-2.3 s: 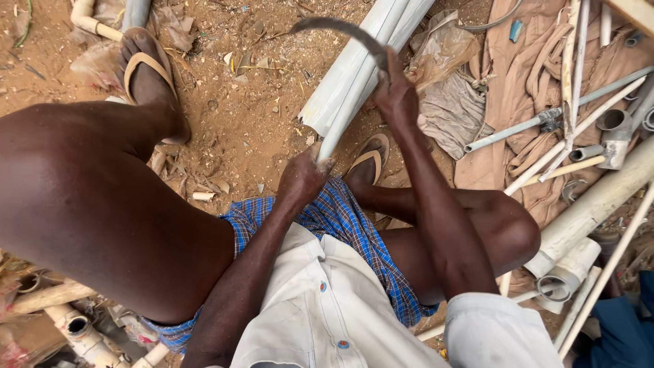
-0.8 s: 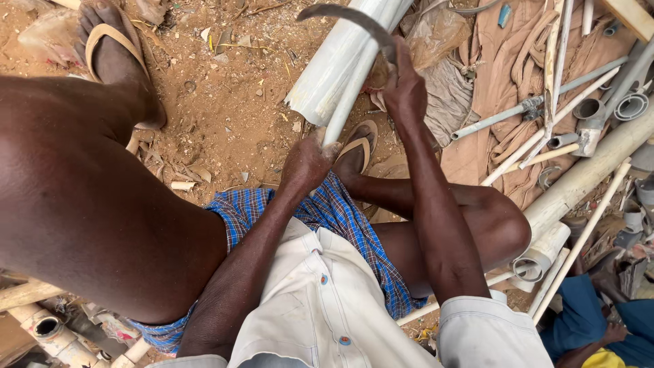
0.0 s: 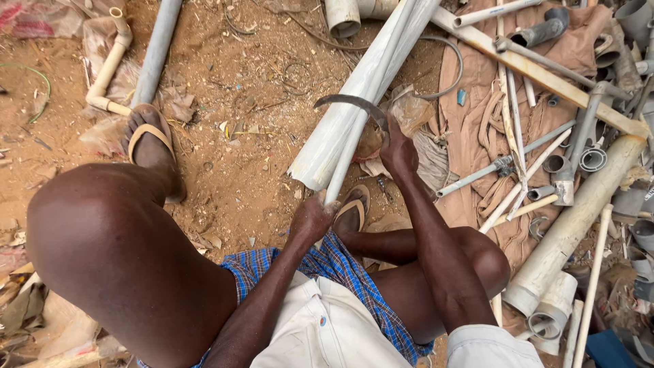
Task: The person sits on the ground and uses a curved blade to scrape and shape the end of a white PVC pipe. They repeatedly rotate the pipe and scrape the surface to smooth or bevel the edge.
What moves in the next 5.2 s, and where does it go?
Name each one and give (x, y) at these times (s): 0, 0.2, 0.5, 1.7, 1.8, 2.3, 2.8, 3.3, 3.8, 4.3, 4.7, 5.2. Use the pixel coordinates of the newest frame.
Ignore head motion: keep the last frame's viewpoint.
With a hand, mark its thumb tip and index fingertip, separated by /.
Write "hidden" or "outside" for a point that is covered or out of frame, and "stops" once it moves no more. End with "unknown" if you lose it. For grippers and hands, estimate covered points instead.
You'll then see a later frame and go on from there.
curved sickle with wooden handle: (379, 118) (359, 144) (381, 126) (386, 131) (398, 119) (387, 122) (380, 132) (413, 96) (431, 68) (403, 45) (367, 79) (401, 69)
grey-white PVC pipe with cream end fitting: (372, 87) (376, 91) (387, 71) (396, 82) (408, 73) (400, 87) (410, 83) (407, 96) (436, 87) (399, 51) (403, 52) (386, 54)
left hand: (337, 204)/(330, 201) (339, 204)/(327, 198) (341, 204)/(335, 201) (342, 197)/(344, 200) (343, 197)/(345, 202) (333, 189)/(345, 193) (322, 181)/(341, 170) (294, 189)/(340, 164) (283, 217)/(349, 149) (263, 124)/(311, 104) (302, 169)/(305, 89) (322, 170)/(281, 106)
right hand: (383, 137)/(387, 115) (368, 153)/(365, 134) (384, 139)/(385, 119) (393, 141)/(382, 118) (403, 131)/(394, 108) (396, 133)/(383, 108) (388, 143)/(380, 117) (411, 111)/(411, 86) (427, 91)/(434, 66) (401, 67)/(405, 44) (372, 110)/(370, 75) (387, 71)/(379, 59)

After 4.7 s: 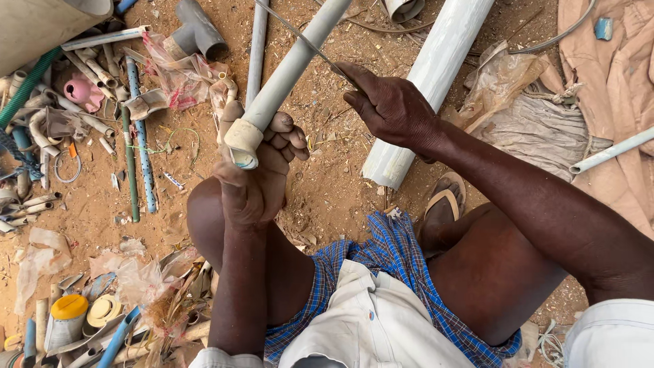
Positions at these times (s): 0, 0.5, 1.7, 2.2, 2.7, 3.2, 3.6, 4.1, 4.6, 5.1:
curved sickle with wooden handle: (337, 70) (386, 46) (384, 47) (345, 63) (323, 92) (334, 81) (360, 47) (368, 42) (329, 107) (311, 141)
grey-white PVC pipe with cream end fitting: (312, 41) (313, 46) (292, 59) (291, 55) (295, 62) (296, 67) (300, 66) (292, 70) (271, 83) (258, 85)
left hand: (216, 170)/(242, 101) (269, 167)/(243, 118) (276, 167)/(238, 127) (264, 159)/(235, 125) (275, 159)/(246, 128) (279, 167)/(257, 134) (276, 171)/(259, 136) (286, 163)/(255, 129) (268, 147)/(235, 120) (258, 144)/(227, 114)
right hand: (349, 98)/(342, 64) (367, 53)/(364, 43) (363, 57)/(357, 51) (332, 70)/(325, 63) (313, 106)/(307, 99) (317, 98)/(318, 109) (334, 54)/(332, 72) (344, 49)/(337, 49) (320, 126)/(309, 117) (311, 165)/(300, 157)

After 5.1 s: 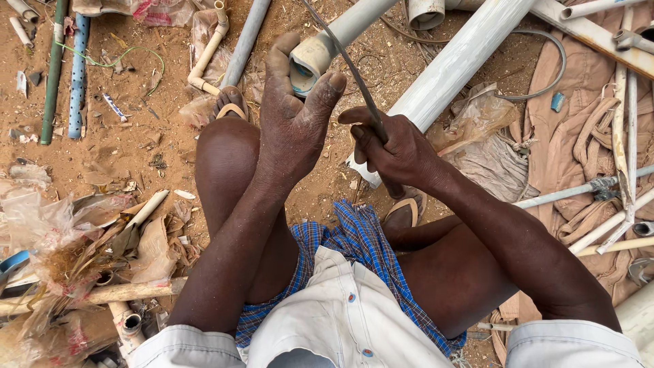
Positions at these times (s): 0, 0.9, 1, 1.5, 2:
curved sickle with wooden handle: (368, 102) (423, 62) (438, 54) (399, 88) (416, 86)
grey-white PVC pipe with cream end fitting: (363, 14) (357, 17) (356, 19) (369, 22) (374, 28)
left hand: (341, 81)/(301, 37) (337, 79)/(299, 34) (339, 81)/(302, 34) (344, 102)/(321, 48) (349, 106)/(331, 54)
right hand: (361, 128)/(347, 117) (401, 77)/(392, 66) (418, 67)/(409, 59) (397, 111)/(385, 103) (411, 112)/(397, 105)

